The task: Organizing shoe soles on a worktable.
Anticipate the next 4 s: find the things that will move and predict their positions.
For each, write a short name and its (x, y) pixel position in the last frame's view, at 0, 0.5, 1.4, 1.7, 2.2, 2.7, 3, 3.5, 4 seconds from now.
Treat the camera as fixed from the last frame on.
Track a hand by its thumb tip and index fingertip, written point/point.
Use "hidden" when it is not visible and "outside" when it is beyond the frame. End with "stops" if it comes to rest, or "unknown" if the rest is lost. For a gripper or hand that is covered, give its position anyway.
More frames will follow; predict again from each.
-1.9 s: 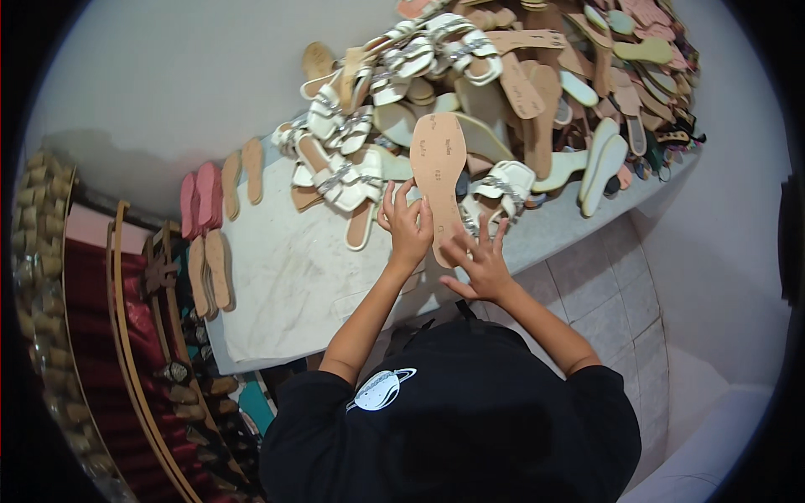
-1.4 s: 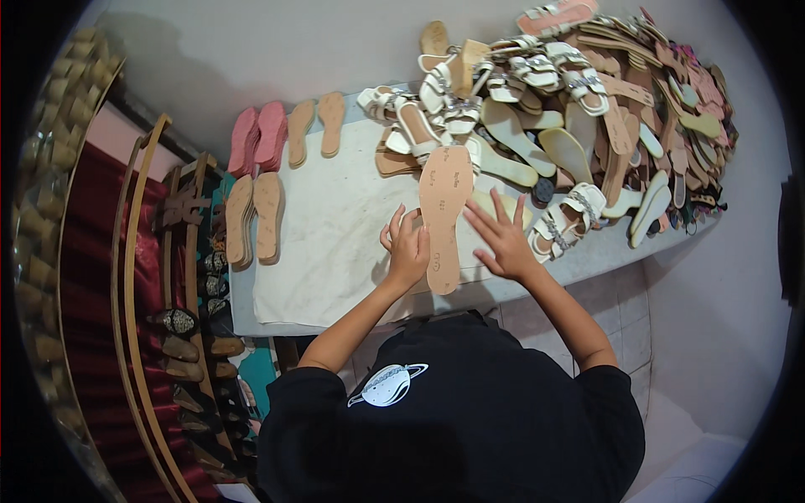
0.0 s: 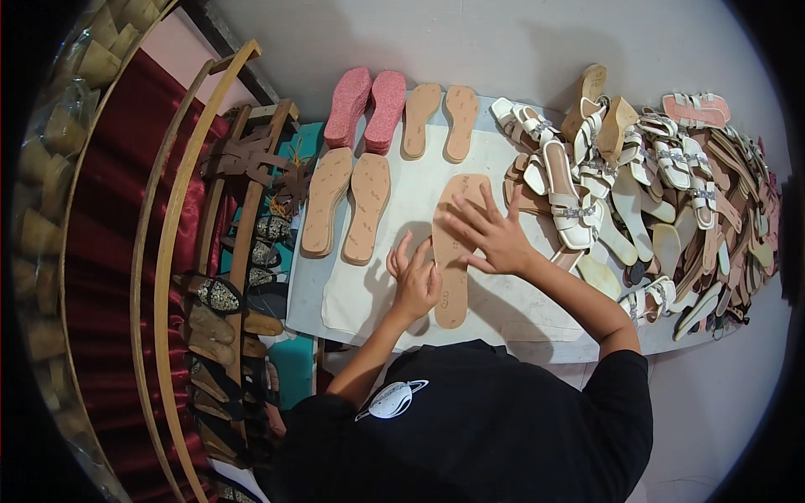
tan shoe sole: (455, 249) (448, 237) (434, 175) (432, 153) (426, 117) (420, 118) stops
left hand: (437, 272)/(436, 271) (433, 258)/(431, 261) (421, 196)/(425, 192) (422, 170)/(423, 170) (404, 147)/(401, 138) unknown
right hand: (458, 262)/(445, 221) (481, 181)/(488, 153) (432, 252)/(453, 205) (432, 222)/(452, 184) (420, 166)/(442, 140) (408, 163)/(433, 142) (410, 164)/(435, 141) (425, 175)/(432, 154) (423, 173)/(429, 155)

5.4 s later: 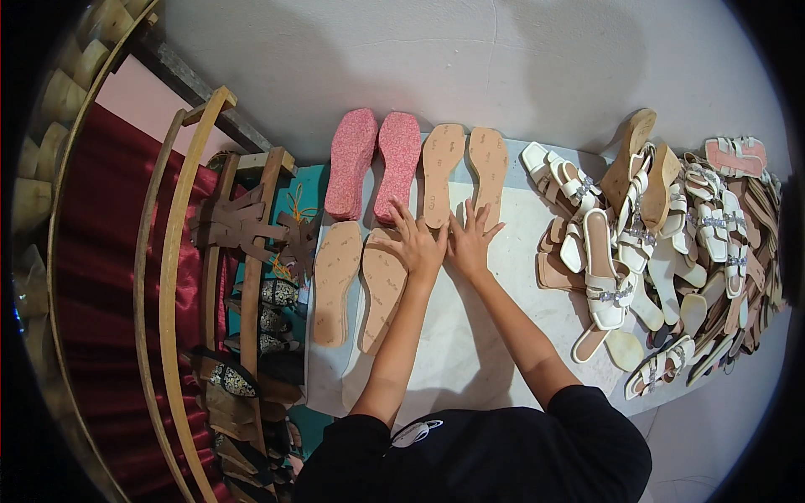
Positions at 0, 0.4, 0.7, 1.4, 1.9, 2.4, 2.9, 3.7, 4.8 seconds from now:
tan shoe sole with pale yellow underside: (692, 314) (692, 314) (692, 314) (692, 314) (692, 314) (691, 315) (694, 327) (672, 378) (615, 397)
left hand: (444, 227)/(420, 220) (444, 231)/(417, 215) (471, 285)/(465, 267) (611, 384)/(628, 369) (675, 348)/(691, 335) (688, 310)/(691, 310) (675, 325)/(683, 327) (654, 362)/(656, 345) (598, 378)/(601, 359)
right hand: (449, 237)/(451, 214) (455, 246)/(456, 221) (497, 299)/(498, 277) (620, 389)/(635, 380) (667, 374)/(678, 366) (671, 358)/(684, 347) (677, 357)/(689, 349) (633, 419)/(641, 412) (632, 377)/(649, 354)

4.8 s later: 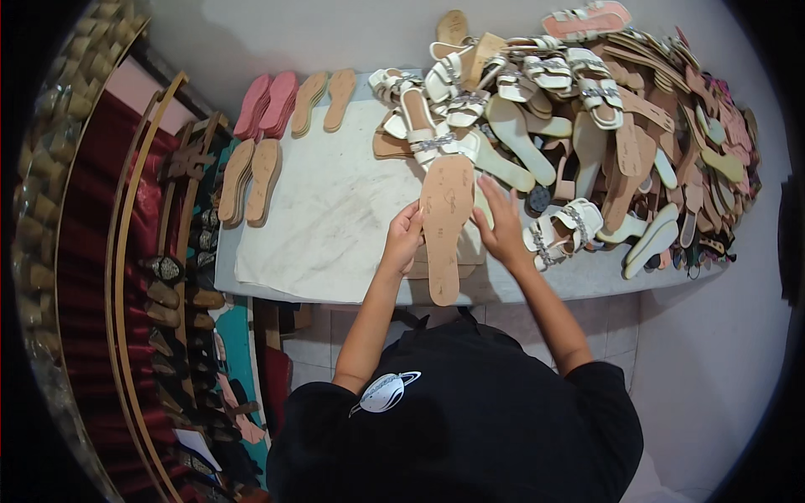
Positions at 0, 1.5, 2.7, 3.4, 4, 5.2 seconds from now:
tan shoe sole with pale yellow underside: (445, 226) (306, 106) stops
left hand: (425, 212)/(433, 201) (295, 146)/(305, 143) (299, 142)/(297, 132) (337, 183)/(332, 163) (481, 233)/(483, 207) (590, 237)/(595, 213)
right hand: (474, 213)/(482, 182) (309, 156)/(310, 127) (308, 148)/(312, 120) (348, 191)/(350, 170) (483, 243)/(496, 223) (598, 209)/(622, 209)

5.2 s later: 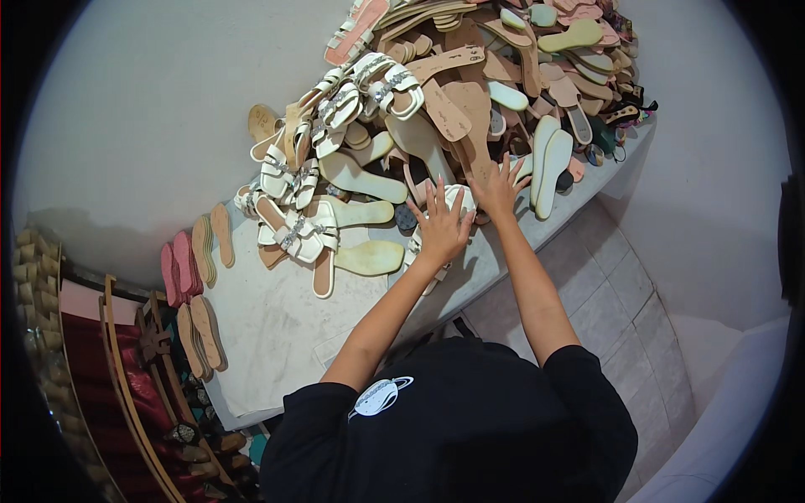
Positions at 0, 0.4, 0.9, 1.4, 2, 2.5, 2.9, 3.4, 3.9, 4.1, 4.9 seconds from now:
tan shoe sole: (473, 133) (496, 158) (418, 216) (387, 243) (351, 282) (291, 313) (254, 314) (219, 298) (204, 258) (201, 250) (202, 248)
left hand: (469, 215)/(461, 191) (470, 210)/(464, 188) (401, 222)/(403, 212) (368, 245)/(369, 234) (327, 278)/(332, 267) (270, 314)/(276, 301) (235, 318)/(240, 308) (209, 302)/(213, 291) (206, 290)/(212, 280) (203, 282)/(210, 275) (204, 279)/(208, 275)
right hand: (472, 180)/(497, 161) (482, 212)/(514, 196) (433, 313)/(430, 280) (421, 323)/(399, 296) (366, 319)/(333, 294) (287, 303)/(266, 291) (251, 312)/(244, 278) (244, 351)/(230, 308) (222, 298)/(215, 264) (215, 284)/(215, 253) (217, 283)/(220, 254)

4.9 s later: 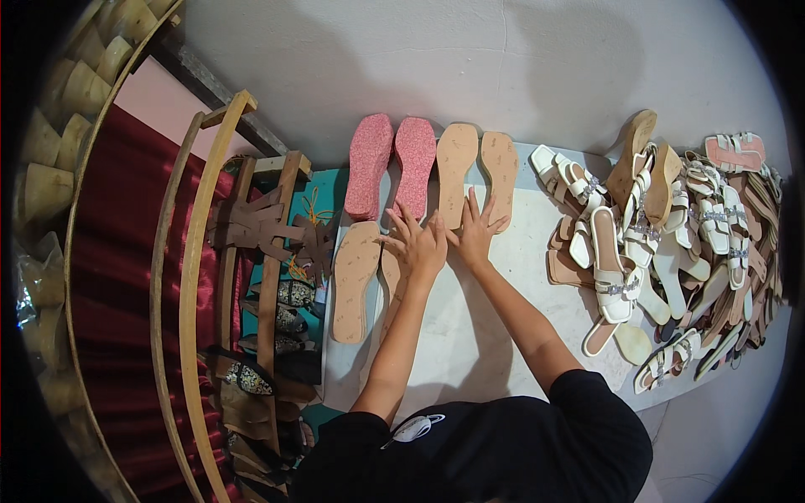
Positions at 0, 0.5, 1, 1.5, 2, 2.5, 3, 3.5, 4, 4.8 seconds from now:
tan shoe sole: (721, 311) (721, 311) (721, 311) (721, 311) (721, 311) (721, 311) (721, 311) (724, 312) (713, 362) (683, 390)
left hand: (441, 220)/(435, 210) (441, 222)/(435, 213) (459, 248)/(448, 228) unknown
right hand: (439, 227)/(469, 197) (439, 227)/(468, 198) (457, 255)/(481, 223) (535, 322)/(565, 300) (600, 363)/(627, 350) (654, 368)/(674, 360) (680, 352)/(696, 345) (695, 332)/(711, 331) (676, 381)/(693, 379) (669, 422)/(686, 395)

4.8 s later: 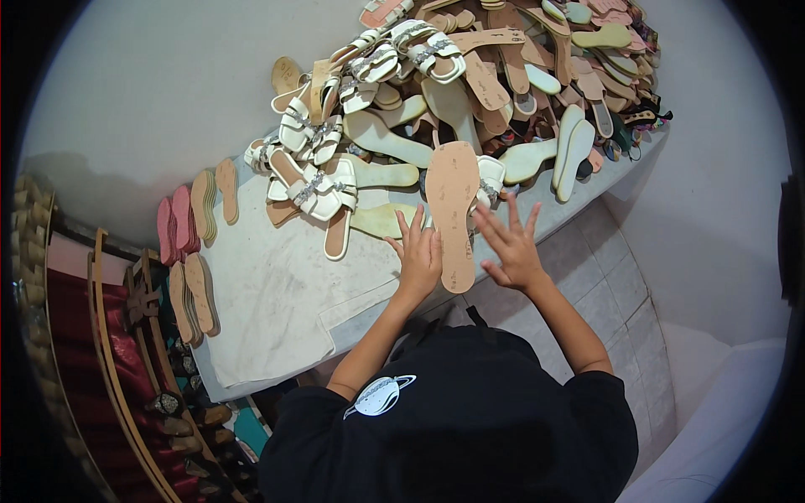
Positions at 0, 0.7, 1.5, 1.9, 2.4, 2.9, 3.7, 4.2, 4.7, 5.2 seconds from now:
tan shoe sole: (454, 214) (449, 240) (305, 257) (225, 276) (205, 254) (180, 211) (186, 206) stops
left hand: (436, 236)/(436, 242) (434, 268)/(430, 271) (317, 283)/(320, 292) (247, 292)/(256, 297) (222, 271)/(231, 266) (194, 246)/(200, 234) (199, 232)/(186, 241) stops
right hand: (478, 260)/(474, 216) (455, 255)/(434, 222) (350, 243)/(352, 197) (276, 337)/(264, 279) (242, 301)/(236, 257) (208, 243)/(207, 209) unknown

